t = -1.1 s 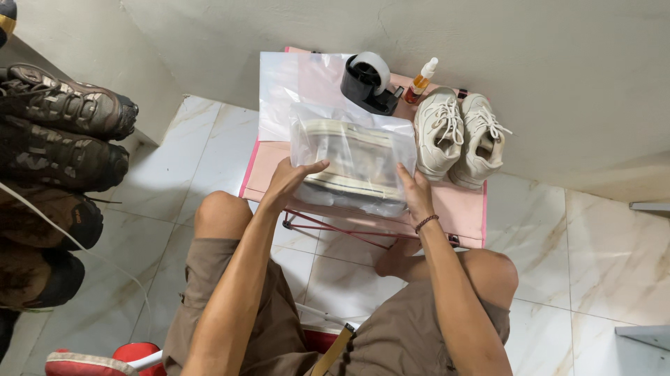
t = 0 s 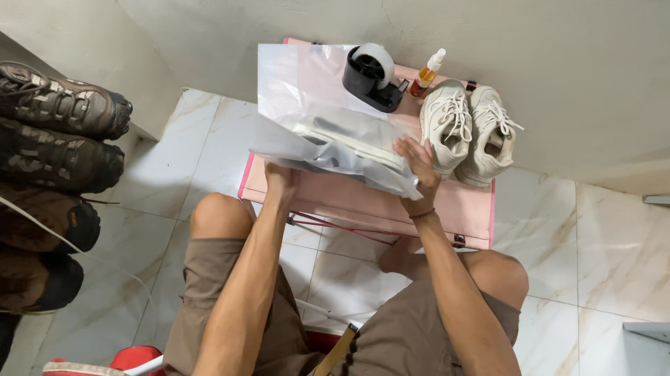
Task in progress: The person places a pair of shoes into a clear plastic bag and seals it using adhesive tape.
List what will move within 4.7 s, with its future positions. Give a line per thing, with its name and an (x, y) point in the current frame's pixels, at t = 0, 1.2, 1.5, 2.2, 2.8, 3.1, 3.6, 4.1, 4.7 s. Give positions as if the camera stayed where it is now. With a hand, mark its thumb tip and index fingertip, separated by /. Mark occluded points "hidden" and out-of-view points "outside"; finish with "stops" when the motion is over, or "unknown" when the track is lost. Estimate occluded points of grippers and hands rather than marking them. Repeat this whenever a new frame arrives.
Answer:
cream high-top sneakers in clear plastic bag: (347, 151) (347, 166) (352, 173) (357, 168) (358, 165) (360, 161) (359, 166) stops
left hand: (272, 132)/(283, 121) (307, 137)/(300, 135) (322, 136)/(298, 122) (329, 117)/(321, 122) (287, 125)/(291, 134) (332, 111)/(338, 94) (348, 91)/(346, 96) (353, 131)/(350, 104) (336, 131)/(322, 102)
right hand: (384, 166)/(394, 146) (386, 159)/(400, 173) (375, 155)/(374, 151) (380, 133)/(392, 130) (386, 132)/(395, 123) (386, 128)/(397, 114) (387, 131)/(399, 117) (389, 134)/(398, 140) (386, 160)/(388, 170)

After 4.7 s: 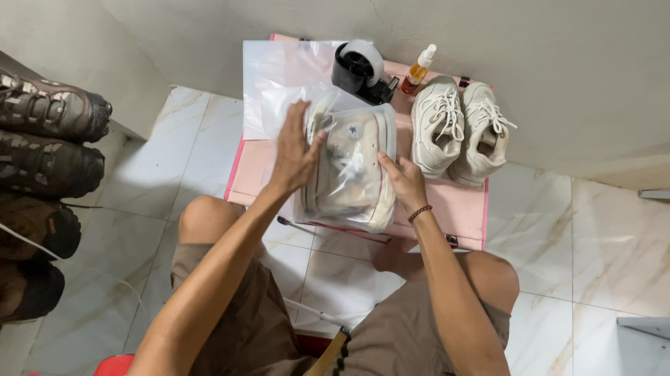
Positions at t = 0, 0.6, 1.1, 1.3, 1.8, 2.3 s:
cream high-top sneakers in clear plastic bag: (348, 165) (352, 154) (353, 155) (349, 156) (332, 156) (340, 155)
left hand: (325, 131)/(311, 101) (262, 147)/(262, 148) (285, 140)/(287, 142) (287, 126)/(289, 129) (314, 146)/(287, 149) (324, 159)/(311, 146)
right hand: (380, 158)/(383, 168) (369, 153)/(375, 163) (379, 156)/(387, 159) (386, 155)/(396, 151) (358, 154)/(367, 149) (370, 150)/(371, 146)

